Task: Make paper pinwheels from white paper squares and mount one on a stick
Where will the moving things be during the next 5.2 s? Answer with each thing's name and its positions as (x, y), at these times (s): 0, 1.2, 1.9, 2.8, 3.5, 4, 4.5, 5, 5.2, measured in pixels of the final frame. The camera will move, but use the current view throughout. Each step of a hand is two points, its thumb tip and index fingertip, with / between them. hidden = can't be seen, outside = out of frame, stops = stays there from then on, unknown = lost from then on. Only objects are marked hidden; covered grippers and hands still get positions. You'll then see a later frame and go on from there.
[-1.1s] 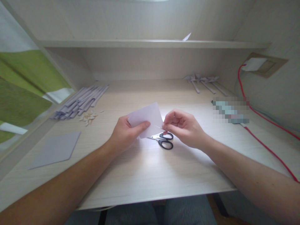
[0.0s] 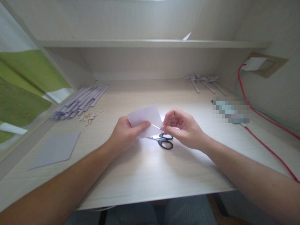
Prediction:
white paper square with diagonal cuts: (146, 120) (137, 111) (138, 111) (137, 111) (137, 111) (133, 108) (128, 105) stops
black-handled scissors: (160, 139) (161, 132) (162, 133) (165, 134) (166, 126) (164, 122) (165, 122) (164, 126) (164, 126)
left hand: (152, 124)/(148, 125) (142, 112)/(141, 110) (142, 114)/(141, 111) (142, 113)/(140, 110) (141, 113)/(140, 111) (139, 110)/(137, 107) (136, 106)/(132, 105) stops
right hand: (161, 129)/(166, 124) (170, 136)/(170, 136) (170, 136)/(173, 135) (172, 139)/(177, 140) (171, 133)/(176, 136) (161, 135)/(162, 130) (160, 137)/(169, 133) (159, 137)/(164, 134) (158, 137)/(162, 136)

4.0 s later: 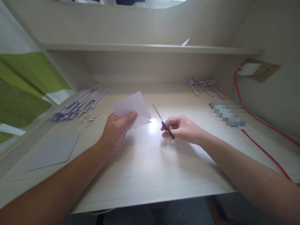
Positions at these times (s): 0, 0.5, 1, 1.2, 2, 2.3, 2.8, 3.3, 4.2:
white paper square with diagonal cuts: (133, 111) (129, 108) (129, 107) (129, 107) (129, 108) (129, 108) (129, 107) (128, 107) (147, 123)
black-handled scissors: (164, 124) (165, 124) (164, 128) (163, 128) (163, 128) (163, 128) (163, 129) (163, 128) (169, 119)
left hand: (139, 112)/(137, 110) (136, 108)/(132, 108) (136, 108)/(132, 108) (136, 107)/(132, 109) (136, 108)/(133, 110) (136, 109)/(133, 109) (136, 108)/(133, 108) (134, 107)/(132, 107) (145, 124)/(145, 127)
right hand: (161, 137)/(161, 132) (159, 139)/(168, 135) (158, 139)/(163, 136) (158, 139)/(162, 138) (158, 140)/(164, 139) (158, 140)/(164, 139) (158, 141)/(167, 139) (158, 140)/(166, 139) (163, 126)/(174, 122)

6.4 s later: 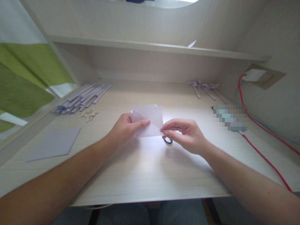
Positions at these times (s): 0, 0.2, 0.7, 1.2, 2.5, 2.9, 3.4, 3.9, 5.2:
white paper square with diagonal cuts: (148, 121) (149, 121) (148, 121) (149, 121) (141, 115) (139, 113) (134, 110) (131, 108) (131, 107)
black-handled scissors: (166, 137) (166, 137) (166, 137) (166, 137) (166, 131) (168, 128) (167, 124) (167, 127) (167, 127)
left hand: (153, 122)/(151, 123) (153, 122)/(151, 124) (154, 122)/(150, 124) (154, 123)/(151, 124) (147, 115)/(145, 111) (144, 113)/(142, 107) (139, 108)/(139, 104) (135, 106)/(132, 94) (135, 106)/(131, 98)
right hand: (164, 133)/(161, 132) (162, 133)/(160, 133) (162, 132)/(161, 132) (162, 132)/(162, 130) (168, 135)/(174, 135) (173, 133)/(176, 136) (163, 133)/(170, 133) (164, 140)/(169, 134) (163, 139)/(171, 136)

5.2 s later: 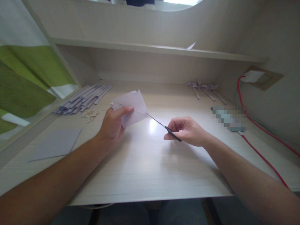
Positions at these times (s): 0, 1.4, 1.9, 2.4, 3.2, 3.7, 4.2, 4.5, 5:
white paper square with diagonal cuts: (131, 108) (139, 116) (146, 128) (150, 129) (144, 122) (140, 117) (138, 116) (142, 115) (145, 115)
black-handled scissors: (166, 128) (166, 126) (168, 141) stops
left hand: (135, 107)/(132, 99) (142, 116)/(139, 116) (147, 128)/(146, 126) (151, 129)/(150, 126) (145, 116)/(146, 114) (139, 117)/(139, 117) (138, 116)/(138, 116) (142, 114)/(141, 115) (145, 116)/(144, 118)
right hand: (163, 140)/(171, 136) (169, 127)/(169, 128) (162, 133)/(157, 131) (164, 141)/(158, 136) (157, 133)/(152, 134) (154, 127)/(149, 128) (154, 125)/(151, 126) (154, 119)/(153, 116) (153, 119)/(155, 122)

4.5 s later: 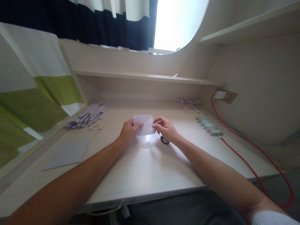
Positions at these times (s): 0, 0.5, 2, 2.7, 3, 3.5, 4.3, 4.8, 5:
white paper square with diagonal cuts: (143, 124) (146, 124) (147, 129) (143, 127) (148, 135) (150, 134) (150, 137) (152, 140) (153, 139)
left hand: (144, 123)/(142, 125) (146, 124)/(145, 126) (147, 128)/(146, 129) (142, 123)/(140, 123) (147, 132)/(146, 132) (148, 131)/(147, 131) (149, 130)/(147, 126) (149, 131)/(149, 128) (149, 132)/(150, 131)
right hand: (152, 126)/(152, 125) (152, 126)/(154, 129) (158, 128)/(156, 123) (158, 131)/(155, 132) (156, 126)/(157, 121) (158, 124)/(156, 123) (150, 134)/(151, 134) stops

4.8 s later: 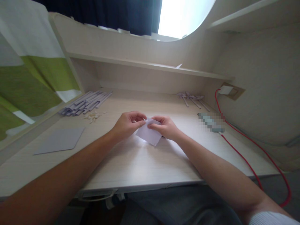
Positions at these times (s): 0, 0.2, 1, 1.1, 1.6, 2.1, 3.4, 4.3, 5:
white paper square with diagonal cuts: (150, 132) (150, 131) (150, 134) (149, 134) (146, 132) (126, 130) (78, 99) (148, 124) (149, 141)
left hand: (146, 122)/(147, 120) (147, 123)/(147, 122) (147, 121)/(145, 124) (147, 122)/(145, 125) (144, 123)/(142, 123) (123, 121)/(124, 122) (65, 98)/(68, 95) (146, 117)/(148, 118) (151, 130)/(150, 135)
right hand: (149, 126)/(148, 125) (150, 126)/(148, 125) (150, 129)/(147, 128) (149, 130)/(147, 129) (146, 126)/(146, 126) (128, 120)/(131, 124) (93, 120)/(92, 120) (159, 115)/(155, 111) (158, 120)/(159, 119)

